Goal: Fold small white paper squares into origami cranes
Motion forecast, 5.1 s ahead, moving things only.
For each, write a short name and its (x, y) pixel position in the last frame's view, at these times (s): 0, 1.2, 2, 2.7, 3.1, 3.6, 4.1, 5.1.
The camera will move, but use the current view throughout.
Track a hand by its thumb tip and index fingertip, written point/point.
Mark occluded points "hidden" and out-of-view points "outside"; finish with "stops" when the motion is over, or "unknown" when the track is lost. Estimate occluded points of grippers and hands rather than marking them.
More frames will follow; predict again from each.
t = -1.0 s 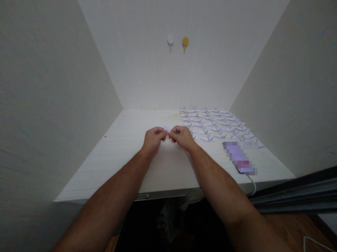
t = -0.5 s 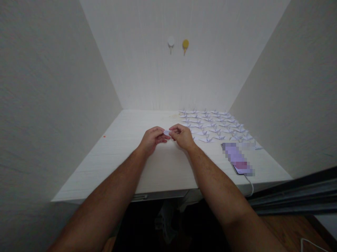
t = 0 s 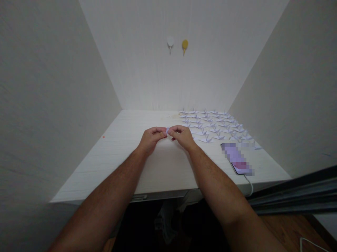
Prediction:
small white paper origami crane: (167, 132) (167, 131) (168, 133) (168, 135) (168, 138) stops
left hand: (167, 134)/(166, 131) (162, 127)/(161, 129) (170, 133)/(166, 131) (167, 135)/(163, 137) (165, 138)/(162, 141) (163, 140)/(160, 142) (162, 140)/(159, 142) (159, 139)/(157, 143)
right hand: (168, 132)/(169, 133) (173, 132)/(172, 134) (170, 133)/(170, 136) (169, 135)/(171, 137) (170, 137)/(173, 139) (171, 138)/(174, 141) (172, 139)/(173, 142) (175, 137)/(174, 141)

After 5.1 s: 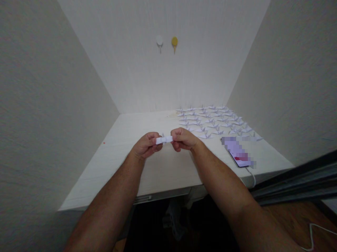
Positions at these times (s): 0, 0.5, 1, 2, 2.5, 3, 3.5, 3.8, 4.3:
small white paper origami crane: (165, 139) (166, 128) (165, 132) (165, 132) (165, 131) (165, 134) (164, 136) (163, 136) (163, 132)
left hand: (157, 140)/(156, 144) (164, 132)/(163, 134) (164, 131)/(162, 130) (165, 133)/(161, 128) (166, 133)/(163, 130) (164, 133)/(161, 132) (162, 133)/(161, 136) (162, 133)/(161, 135) (159, 130)/(158, 132)
right hand: (172, 137)/(173, 141) (166, 131)/(169, 126) (167, 132)/(168, 132) (167, 132)/(169, 132) (165, 132)/(169, 131) (165, 133)/(169, 136) (165, 136)/(168, 138) (165, 136)/(168, 138) (167, 133)/(170, 135)

